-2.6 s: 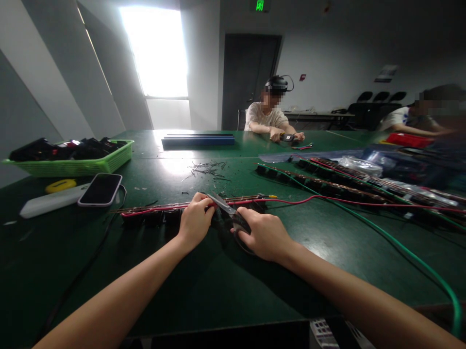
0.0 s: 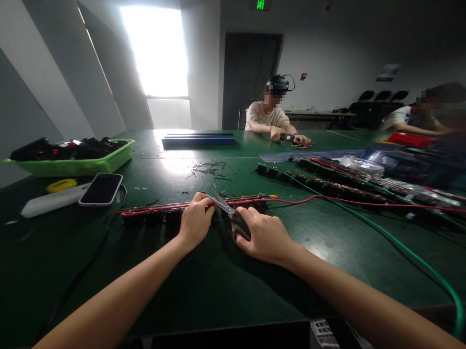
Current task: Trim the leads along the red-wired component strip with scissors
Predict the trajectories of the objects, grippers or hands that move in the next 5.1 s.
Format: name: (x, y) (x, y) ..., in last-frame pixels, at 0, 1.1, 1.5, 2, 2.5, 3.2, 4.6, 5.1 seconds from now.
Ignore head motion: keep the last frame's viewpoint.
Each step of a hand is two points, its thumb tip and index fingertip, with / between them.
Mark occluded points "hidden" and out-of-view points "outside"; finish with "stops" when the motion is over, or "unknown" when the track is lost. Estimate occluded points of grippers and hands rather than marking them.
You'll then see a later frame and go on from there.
left hand: (214, 204)/(216, 208) (214, 204)/(216, 207) (215, 203)/(217, 207) (215, 204)/(217, 206) (214, 205)/(215, 203) (214, 204)/(215, 204) (214, 203)/(209, 202) (214, 204)/(208, 204)

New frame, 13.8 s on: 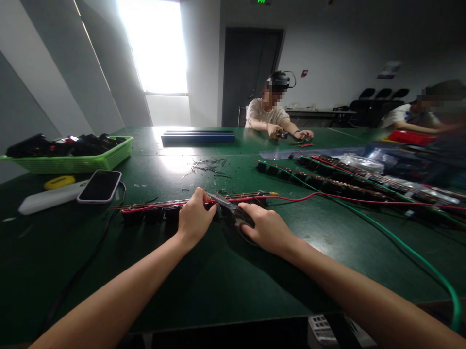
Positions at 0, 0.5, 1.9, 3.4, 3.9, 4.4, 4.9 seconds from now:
right hand: (243, 224)/(237, 206) (243, 224)/(238, 207) (246, 218)/(243, 205) (243, 227)/(242, 215) (243, 228)/(242, 217) (244, 228)/(243, 217) (238, 229)/(240, 213)

